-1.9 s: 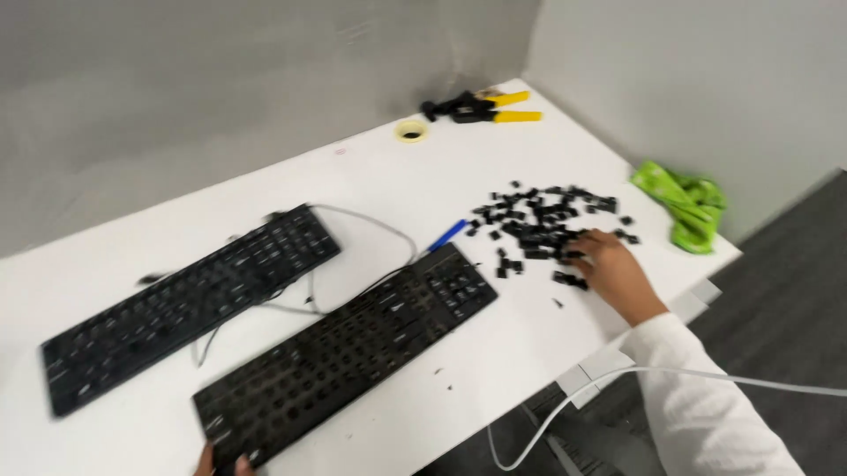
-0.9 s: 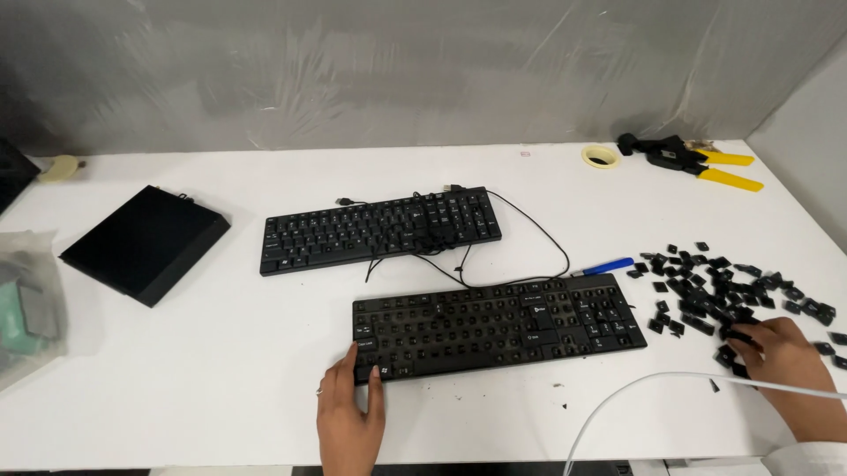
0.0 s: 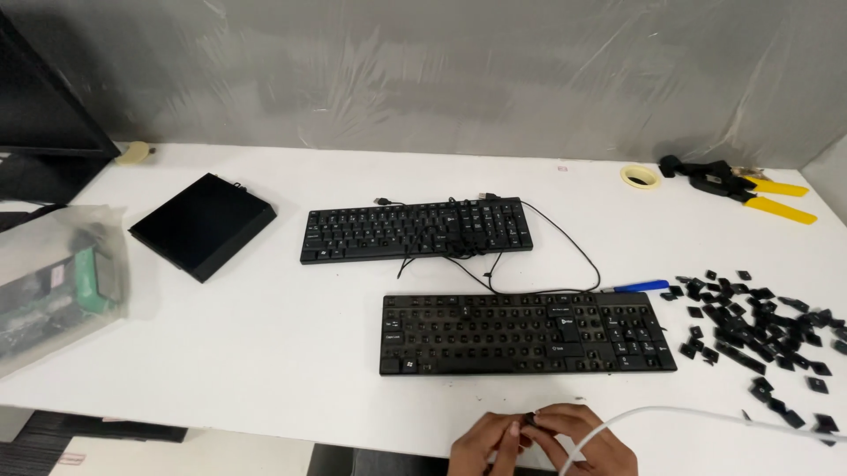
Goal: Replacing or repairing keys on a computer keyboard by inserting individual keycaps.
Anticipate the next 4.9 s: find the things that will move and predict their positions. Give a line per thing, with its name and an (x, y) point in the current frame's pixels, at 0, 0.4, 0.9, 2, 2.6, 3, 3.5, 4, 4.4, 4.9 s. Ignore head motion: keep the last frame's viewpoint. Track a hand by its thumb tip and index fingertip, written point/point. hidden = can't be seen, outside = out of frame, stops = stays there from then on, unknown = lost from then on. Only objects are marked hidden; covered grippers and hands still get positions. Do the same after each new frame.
black keycap: (528, 419) (517, 426) (519, 436) (500, 424) (488, 421) stops
left hand: (522, 432)/(524, 415) (511, 436)/(515, 424) (509, 437)/(511, 434) (493, 423)/(490, 408) stops
right hand: (535, 427)/(544, 415) (523, 448)/(521, 435) (523, 454)/(520, 447) (500, 440)/(494, 413) (497, 440)/(491, 413) stops

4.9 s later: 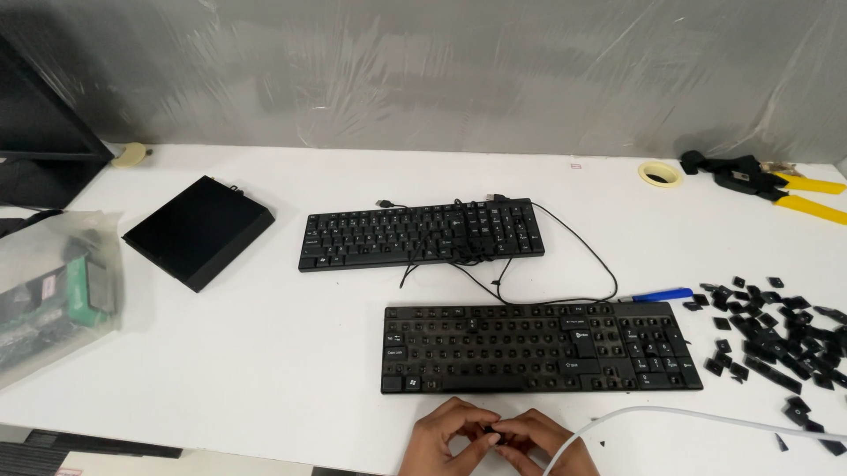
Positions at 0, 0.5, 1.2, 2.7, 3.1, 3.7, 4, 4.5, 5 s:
black keycap: (492, 431) (490, 431) (495, 435) hidden (462, 442) (494, 444) stops
right hand: (502, 452)/(493, 421) (502, 454)/(494, 425) (669, 427)/(666, 423) (842, 430)/outside (814, 372)/(825, 361) (808, 369)/(810, 357) (818, 378)/(815, 362) (787, 388)/(801, 379) (586, 438)/(586, 414)

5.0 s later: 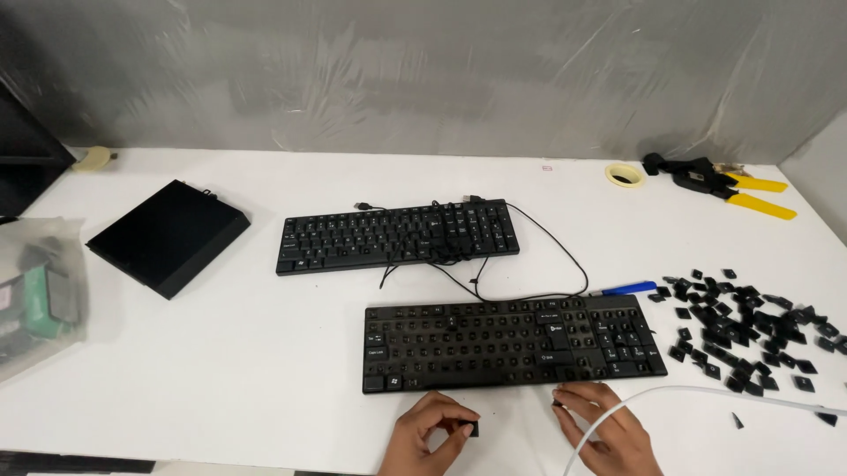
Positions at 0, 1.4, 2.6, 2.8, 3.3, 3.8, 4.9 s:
black keycap: (471, 428) (472, 428) (472, 429) (471, 430) (472, 431) (470, 411) hidden
left hand: (467, 431)/(473, 420) (471, 430)/(475, 420) (472, 431)/(475, 425) (472, 431)/(476, 425) (472, 434)/(475, 425) (471, 426)/(471, 402) unknown
right hand: (558, 416)/(557, 394) (553, 414)/(554, 399) (553, 408)/(557, 398) (553, 409)/(557, 397) (553, 413)/(551, 398) (552, 415)/(550, 391) (753, 376)/(754, 360)

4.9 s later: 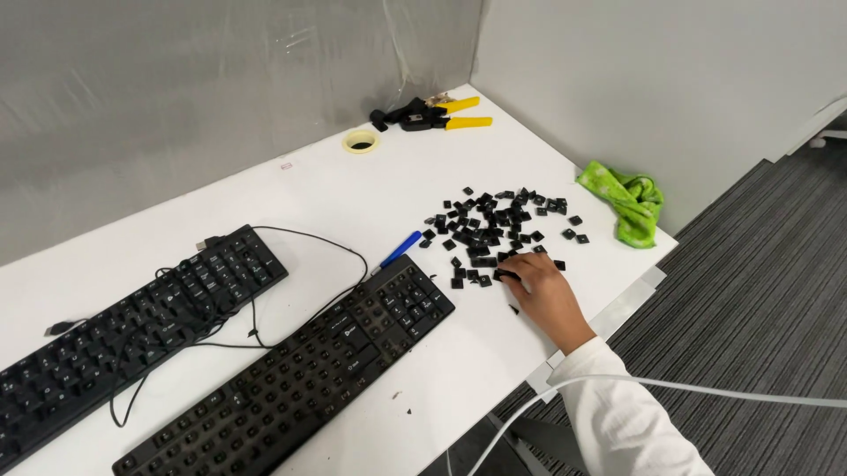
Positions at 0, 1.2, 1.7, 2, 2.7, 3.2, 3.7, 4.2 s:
black keycap: hidden (521, 218) (484, 210) (433, 243) (204, 395) (190, 412) stops
right hand: (506, 280)/(502, 267) (526, 225)/(524, 217) (486, 211)/(488, 210) unknown

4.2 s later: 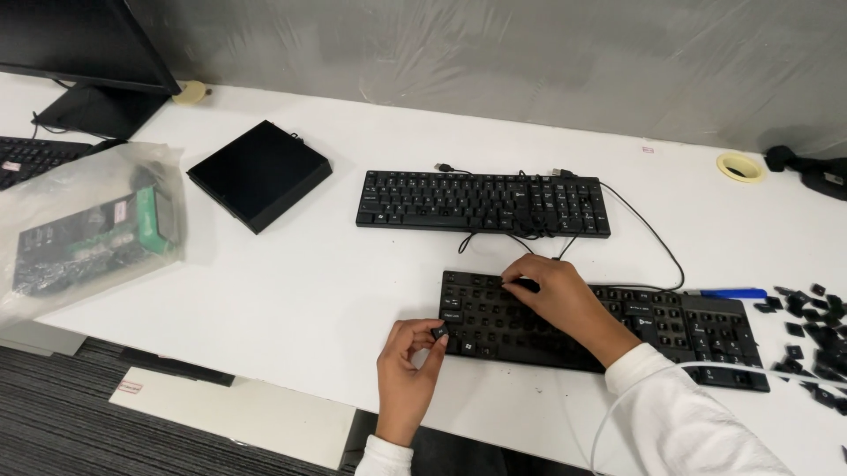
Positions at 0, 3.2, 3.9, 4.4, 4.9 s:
black keycap: hidden hidden (831, 299) (717, 283) (567, 302)
right hand: (508, 289)/(505, 280) outside outside/(835, 295) (729, 287)/(712, 275) (569, 315)/(563, 290)

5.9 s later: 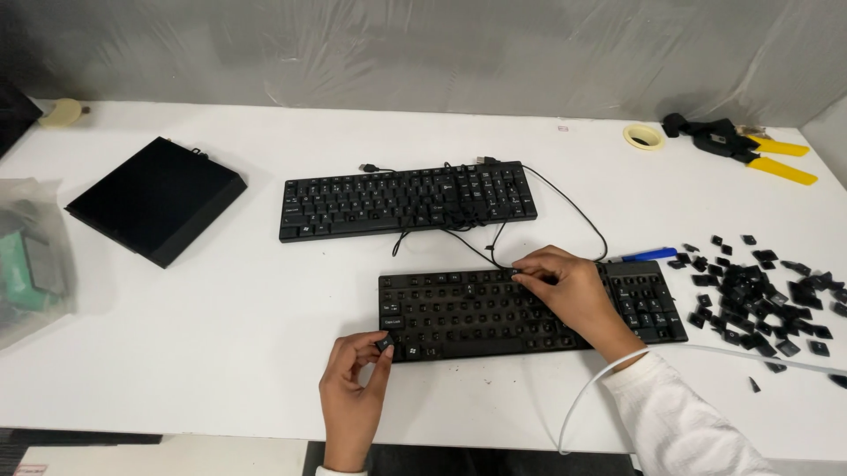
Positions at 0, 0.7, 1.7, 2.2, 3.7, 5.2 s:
black keycap: (515, 272) (513, 276) (506, 272) (477, 272) (483, 273) (487, 272)
right hand: (517, 278)/(515, 266) (516, 284)/(515, 276) (510, 274)/(508, 266) (483, 277)/(479, 268) (488, 280)/(486, 271) (494, 278)/(491, 269)

